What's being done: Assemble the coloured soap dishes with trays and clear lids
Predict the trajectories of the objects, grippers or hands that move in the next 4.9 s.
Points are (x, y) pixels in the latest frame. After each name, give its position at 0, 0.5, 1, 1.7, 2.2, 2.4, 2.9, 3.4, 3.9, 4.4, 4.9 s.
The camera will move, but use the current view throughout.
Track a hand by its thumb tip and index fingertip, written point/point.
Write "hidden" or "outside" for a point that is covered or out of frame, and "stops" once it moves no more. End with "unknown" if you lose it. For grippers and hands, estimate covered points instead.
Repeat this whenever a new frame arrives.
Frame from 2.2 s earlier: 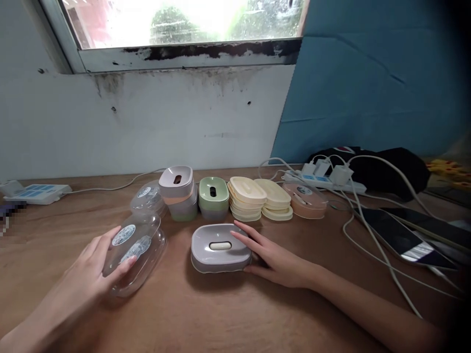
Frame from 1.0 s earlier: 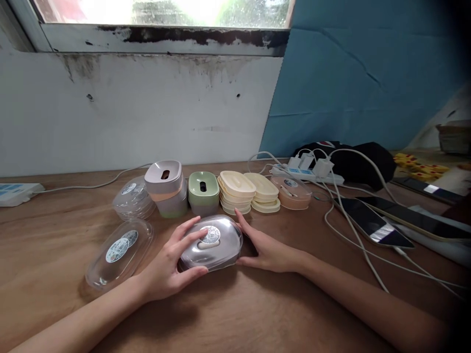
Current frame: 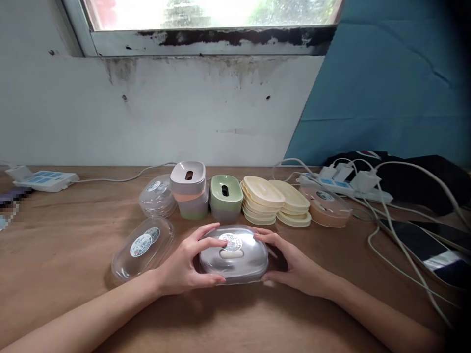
lilac soap dish with cream tray: (233, 256) (232, 257) (234, 258) (255, 262) (333, 195) stops
clear lid with sticker: (233, 251) (232, 252) (235, 254) (256, 258) (336, 189) stops
left hand: (222, 284)/(229, 246) (219, 288)/(226, 251) (225, 298)/(226, 253) (221, 303)/(219, 229) (220, 274)/(222, 234) (222, 278)/(228, 242) (226, 286)/(233, 246) (225, 286)/(230, 246) unknown
right hand: (261, 278)/(252, 239) (263, 273)/(253, 243) (263, 283)/(255, 244) (281, 295)/(268, 237) (324, 205)/(357, 187) (325, 206)/(361, 184) (243, 301)/(225, 257) (243, 292)/(225, 256) (244, 289)/(224, 258) (245, 287)/(225, 257) (292, 209)/(286, 193)

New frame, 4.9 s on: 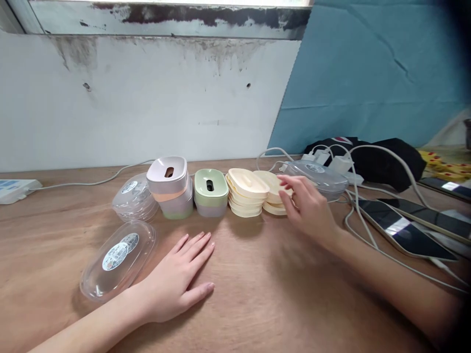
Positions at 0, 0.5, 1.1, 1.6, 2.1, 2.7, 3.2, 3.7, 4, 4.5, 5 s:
cream tray: (273, 184) (272, 175) (219, 246) (219, 252) (220, 251) (223, 252) (220, 253) (217, 255) (209, 266) (215, 270) (219, 272)
green soap dish: (210, 186) (210, 186) (210, 186) (210, 186) (210, 186) (206, 182) (218, 183) (236, 226) (221, 243) (219, 244) (219, 247)
left hand: (213, 285)/(217, 244) (212, 285)/(218, 243) (208, 275)/(209, 232) (209, 279)/(202, 227) (208, 282)/(204, 232) (211, 282)/(204, 231) (207, 282)/(203, 231) (203, 280)/(199, 222) (202, 279)/(192, 216) (204, 278)/(195, 222) (206, 278)/(197, 244)
right hand: (277, 199)/(270, 182) (282, 189)/(277, 184) (254, 268)/(234, 255) (251, 272)/(230, 230) (251, 272)/(230, 233) (202, 199)/(204, 186) (224, 215)/(223, 184) (254, 260)/(240, 235) (248, 271)/(225, 251) (247, 268)/(227, 252) (246, 277)/(228, 253)

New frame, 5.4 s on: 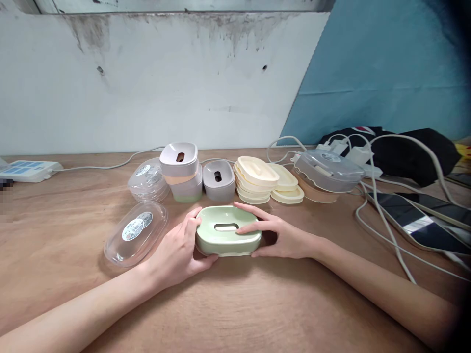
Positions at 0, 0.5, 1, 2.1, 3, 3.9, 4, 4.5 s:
cream tray: (227, 254) (226, 230) (226, 229) (225, 229) (225, 230) hidden hidden hidden
clear lid with sticker: (135, 234) (135, 234) (135, 234) (137, 228) (196, 208) (223, 229) stops
left hand: (213, 253)/(207, 225) (212, 254)/(207, 230) (214, 257)/(210, 212) (144, 239)/(129, 216) (203, 230)/(190, 193) (215, 260)/(228, 224) (215, 258)/(229, 223) (216, 257)/(227, 220)
right hand: (254, 258)/(236, 235) (255, 260)/(236, 237) (252, 253)/(236, 211) (253, 254)/(243, 206) (253, 253)/(243, 207) (250, 253)/(237, 218) unknown

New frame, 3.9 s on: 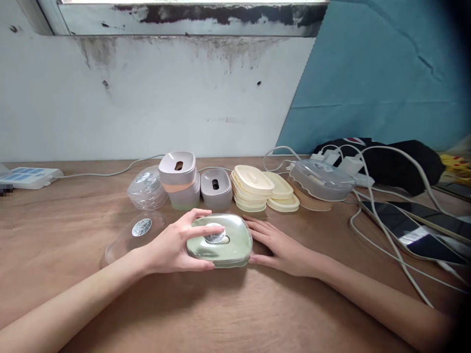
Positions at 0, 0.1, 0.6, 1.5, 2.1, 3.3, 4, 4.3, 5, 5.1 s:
green soap dish: (219, 241) (220, 241) (220, 242) (220, 238) (302, 251) (353, 237) stops
clear lid with sticker: (219, 237) (219, 237) (219, 237) (219, 236) (303, 243) (356, 227) stops
left hand: (210, 268)/(224, 232) (211, 267)/(225, 231) (211, 266)/(223, 228) (208, 267)/(223, 230) (212, 263)/(219, 224) (217, 274)/(226, 231) (216, 273)/(225, 232) (217, 272)/(226, 231) (212, 274)/(219, 235) (207, 275)/(216, 237)

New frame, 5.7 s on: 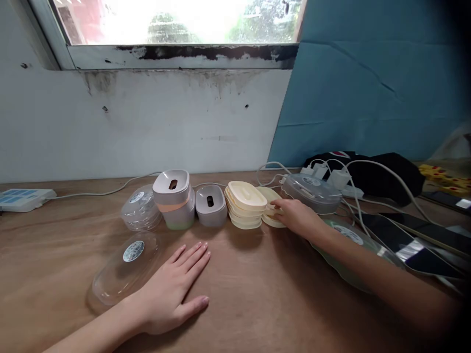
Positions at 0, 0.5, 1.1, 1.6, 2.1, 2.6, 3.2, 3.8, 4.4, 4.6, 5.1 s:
cream tray: (271, 201) (271, 198) (225, 238) (222, 270) (220, 268) (221, 269) (218, 271) (218, 271) (221, 273) (227, 271) (226, 288)
lilac soap dish: (210, 202) (210, 202) (210, 202) (210, 202) (210, 202) (210, 202) (210, 200) (211, 189) (197, 237) (202, 246) (218, 257)
right hand: (277, 214)/(269, 210) (278, 205)/(269, 208) (259, 257)/(246, 263) (251, 309)/(239, 273) (244, 298)/(229, 246) (244, 298)/(229, 242) (243, 301)/(227, 245) (243, 302)/(227, 244) (246, 303)/(232, 235) (246, 303)/(233, 231) (246, 300)/(235, 226)

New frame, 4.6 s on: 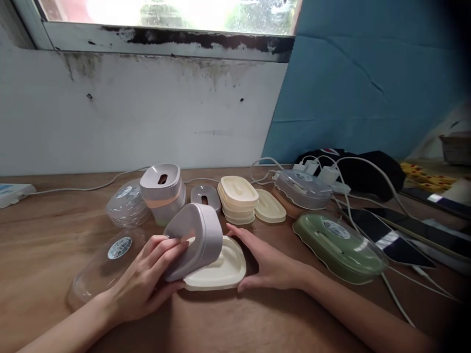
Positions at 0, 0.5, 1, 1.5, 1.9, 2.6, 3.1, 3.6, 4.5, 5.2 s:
cream tray: (219, 265) (219, 281) (209, 254) (208, 255) (209, 254) (208, 255) (204, 257) (205, 257) stops
lilac soap dish: (194, 240) (210, 251) (211, 255) (209, 258) (208, 257) (207, 259) (204, 262) (206, 261) (207, 261) (210, 260)
clear lid with sticker: (109, 267) (109, 267) (109, 267) (109, 267) (113, 263) (181, 227) (205, 253) (207, 253) stops
left hand: (178, 271)/(190, 241) (192, 279)/(208, 257) (196, 297)/(210, 267) (181, 299)/(189, 247) (119, 277)/(120, 244) (174, 254)/(169, 217) (197, 278)/(199, 234) (198, 278)/(208, 240) (191, 287)/(212, 245) (196, 287)/(213, 247)
right hand: (238, 295)/(226, 225) (238, 292)/(228, 219) (242, 291)/(227, 230) (238, 279)/(227, 233) (238, 278)/(227, 233) (237, 280)/(226, 233) (234, 279)/(222, 228) (235, 278)/(224, 223) (236, 279)/(221, 230) (237, 284)/(223, 231)

